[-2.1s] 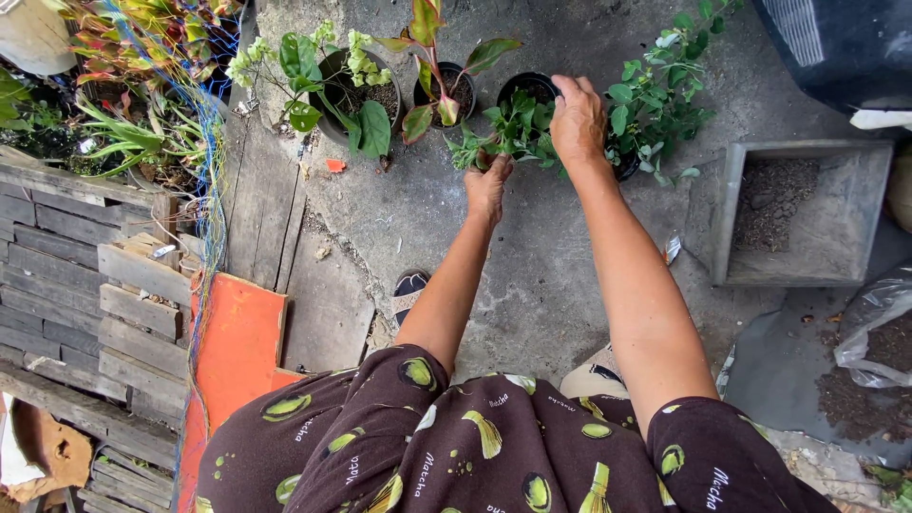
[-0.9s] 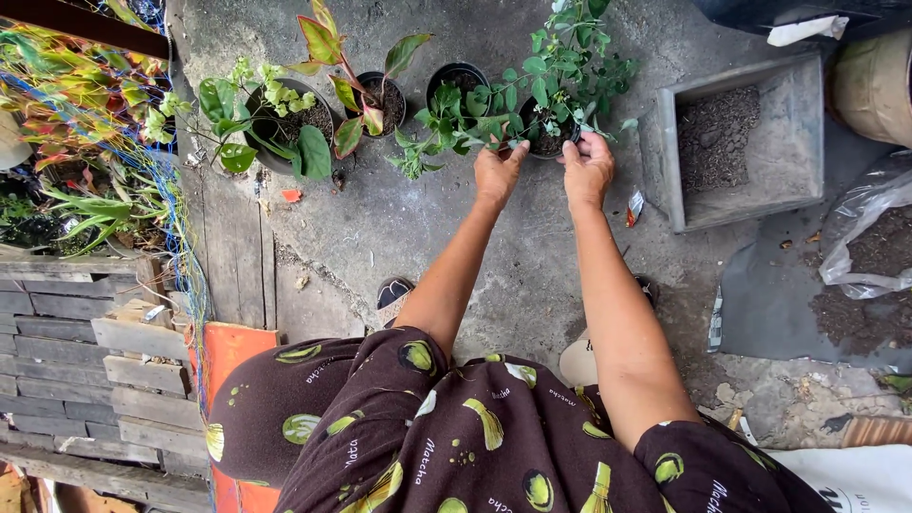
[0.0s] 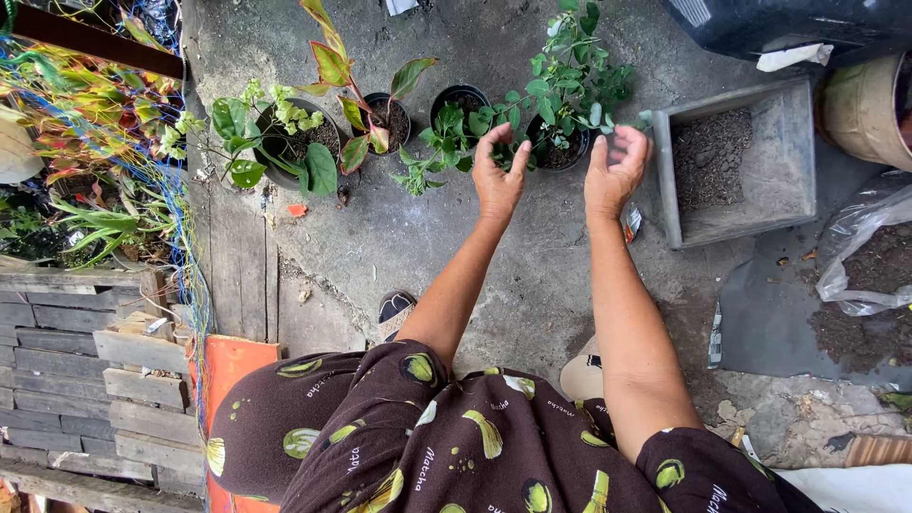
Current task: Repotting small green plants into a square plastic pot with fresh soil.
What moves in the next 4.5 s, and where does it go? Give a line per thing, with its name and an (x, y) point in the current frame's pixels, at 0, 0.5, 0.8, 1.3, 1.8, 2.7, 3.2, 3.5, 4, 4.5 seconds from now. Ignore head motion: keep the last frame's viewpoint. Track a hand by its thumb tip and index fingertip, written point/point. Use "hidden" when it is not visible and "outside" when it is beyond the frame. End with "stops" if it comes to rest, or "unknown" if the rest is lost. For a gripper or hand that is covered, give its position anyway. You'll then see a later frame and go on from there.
left hand: (526, 143)/(507, 126) (525, 103)/(522, 79) (541, 104)/(536, 85) (551, 113)/(548, 89) (551, 126)/(553, 102) (545, 130)/(551, 107) (552, 127)/(543, 98) (549, 128)/(539, 104) (548, 118)/(542, 94) (528, 107)/(527, 91)
right hand: (600, 138)/(619, 127) (562, 111)/(568, 101) (557, 126)/(559, 107) (554, 133)/(562, 110) (555, 128)/(564, 98) (559, 134)/(567, 102) (560, 138)/(568, 111) (563, 135)/(575, 119) (579, 122)/(594, 112) (586, 124)/(598, 110)

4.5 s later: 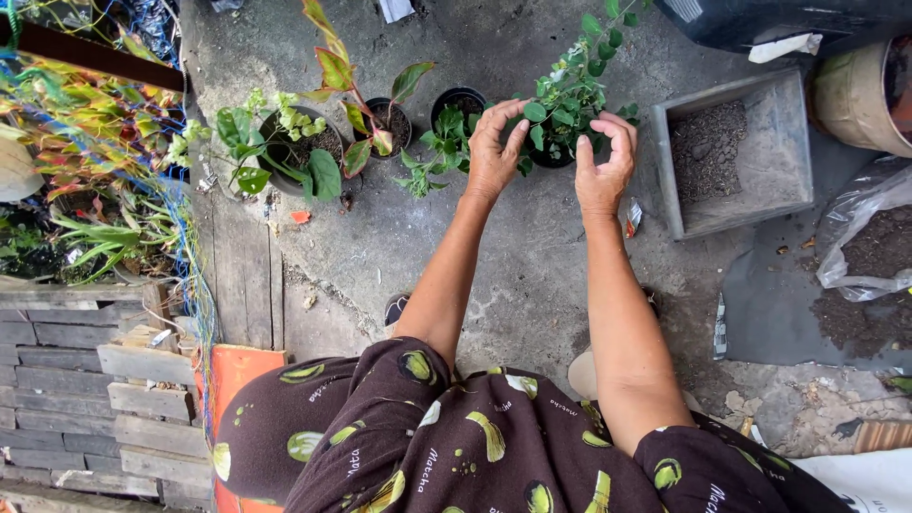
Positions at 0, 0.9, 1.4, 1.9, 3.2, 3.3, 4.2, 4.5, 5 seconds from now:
grey pot with pale-flowered broad-leaf plant: (299, 148) (299, 148) (299, 148) (299, 148) (299, 148) (299, 148) (299, 148) (312, 182) (318, 180)
left hand: (525, 122)/(523, 106) (440, 165)/(439, 151) (460, 203)/(450, 188) (461, 189)/(422, 159) (403, 198)/(401, 189) (377, 201)/(378, 195) (301, 224)/(294, 222) (301, 222)/(286, 220) (301, 228)/(275, 224)
right hand: (582, 138)/(594, 125) (463, 124)/(455, 101) (457, 125)/(453, 97) (465, 119)/(458, 87) (412, 136)/(403, 121) (395, 151)/(388, 140) (353, 195)/(358, 196) (348, 194)/(354, 192) (347, 192)/(356, 188)

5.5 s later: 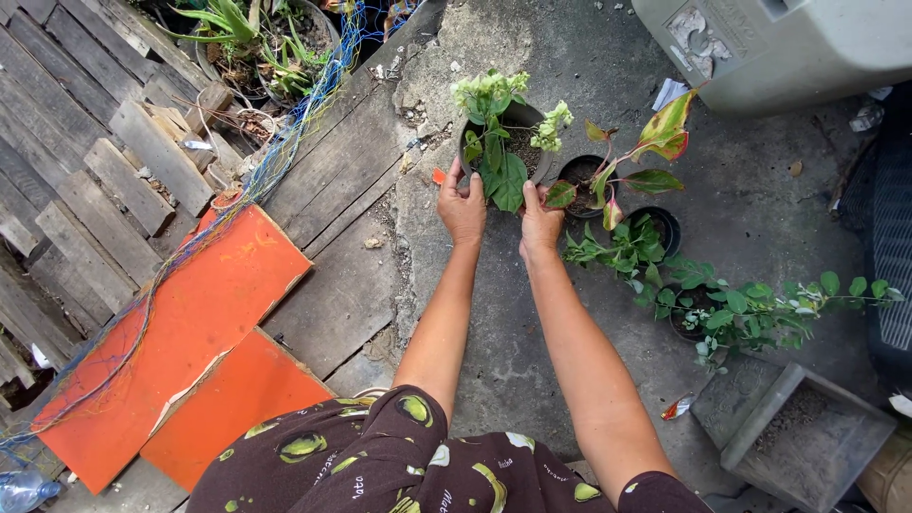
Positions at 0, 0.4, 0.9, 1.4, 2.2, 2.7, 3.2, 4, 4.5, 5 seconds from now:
grey pot with pale-flowered broad-leaf plant: (504, 148) (505, 151) (503, 145) (490, 104) stops
left hand: (476, 175)/(457, 155) (475, 181)/(459, 164) (473, 189)/(460, 172) (483, 196)/(475, 180) (594, 201)/(594, 188) (655, 209)/(666, 196) (667, 190)/(677, 184) outside unknown
right hand: (529, 184)/(531, 188) (527, 191)/(531, 189) (528, 195)/(530, 191) (525, 215)/(527, 205) (646, 237)/(652, 228) (672, 229)/(679, 220) (707, 226)/(701, 216) outside unknown

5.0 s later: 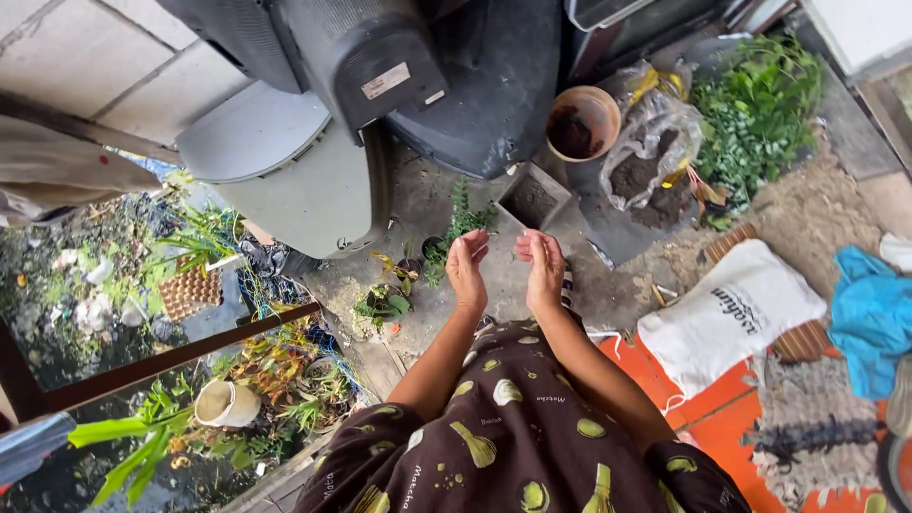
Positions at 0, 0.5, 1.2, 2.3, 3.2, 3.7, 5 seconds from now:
left hand: (458, 240)/(475, 234) (529, 240)/(545, 235) (670, 233)/(685, 231) (833, 197)/(847, 202) (904, 131)/outside outside (903, 48)/outside
right hand: (537, 237)/(529, 232) (612, 254)/(602, 249) (779, 267)/(764, 258) outside outside outside outside

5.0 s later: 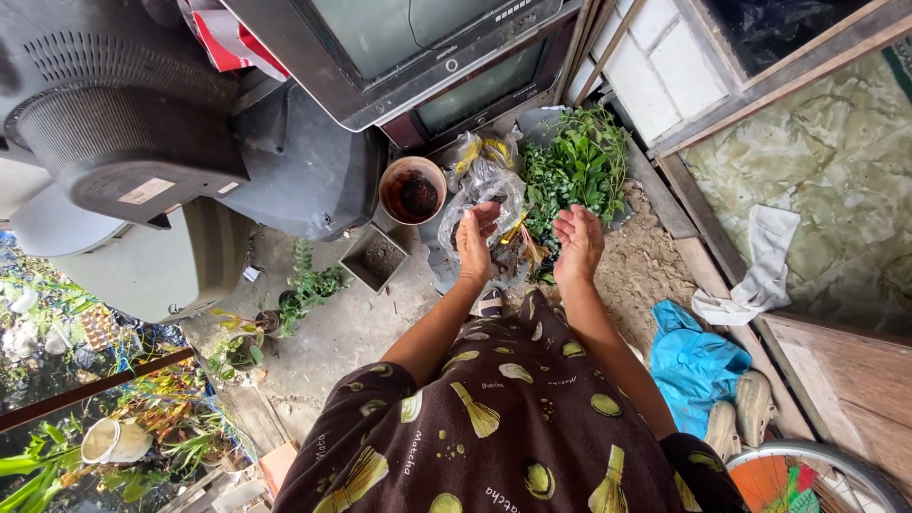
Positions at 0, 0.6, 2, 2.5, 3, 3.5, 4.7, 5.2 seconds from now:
left hand: (468, 211)/(489, 206) (458, 201)/(479, 196) (506, 214)/(523, 202) (495, 212)/(509, 200) (502, 217)/(513, 207) (506, 212)/(517, 204) (504, 218)/(513, 209) (515, 217)/(525, 209)
right hand: (580, 211)/(577, 206) (566, 192)/(563, 189) (600, 161)/(594, 159) (580, 167)/(577, 165) (573, 178)/(570, 177) (561, 186)/(559, 184) (557, 196)/(554, 193) (578, 197)/(574, 194)

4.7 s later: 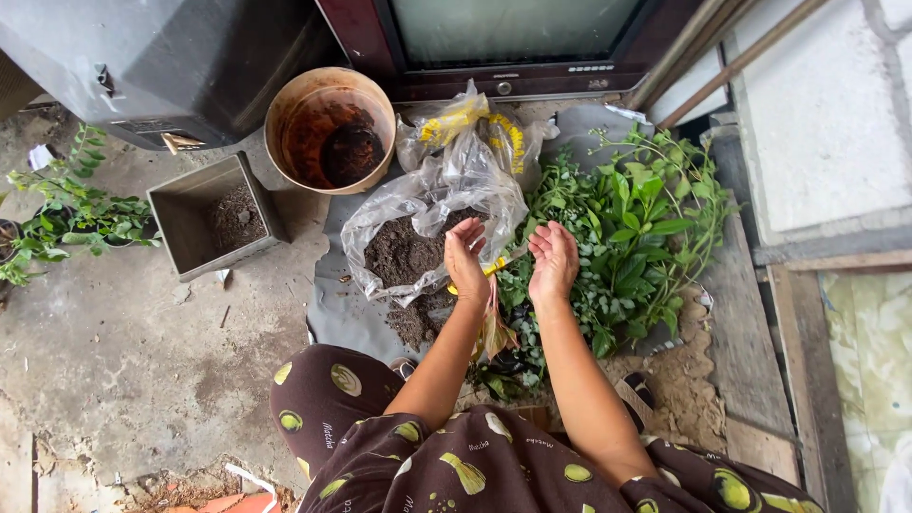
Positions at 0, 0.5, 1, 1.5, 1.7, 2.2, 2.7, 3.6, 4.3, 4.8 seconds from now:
red-green leafy plant cutting: (493, 328) (493, 328) (493, 328) (493, 328) (493, 328) (493, 328) (502, 346) (511, 333) (515, 302) (508, 284)
left hand: (449, 233)/(471, 222) (469, 239)/(491, 232) (492, 258)/(498, 252) (491, 297)/(492, 288) (490, 306)/(488, 298) (495, 324)/(493, 320) (494, 342)/(492, 341) (496, 327)/(501, 322) (484, 307)/(499, 301) (497, 306)/(494, 292)
right hand: (557, 230)/(553, 223) (594, 246)/(587, 240) (588, 263)/(581, 258) (576, 298)/(570, 292) (556, 303)/(550, 298) (523, 308)/(519, 306) (513, 312)/(508, 309) (509, 319)/(510, 289) (524, 304)/(518, 293) (516, 303)/(512, 293)

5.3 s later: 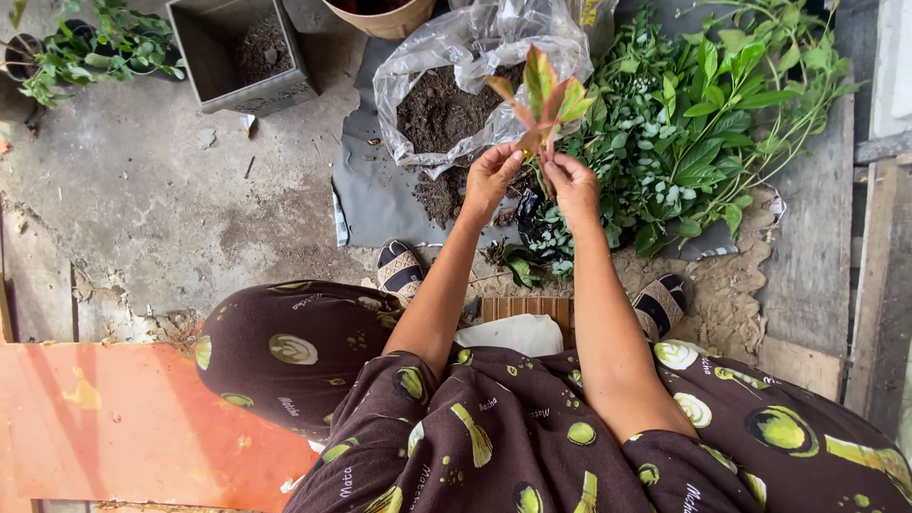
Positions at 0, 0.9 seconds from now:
red-green leafy plant cutting: (542, 114) (603, 97)
left hand: (520, 156)/(521, 148) (496, 156)/(492, 143)
right hand: (546, 164)/(546, 154) (546, 138)/(552, 125)

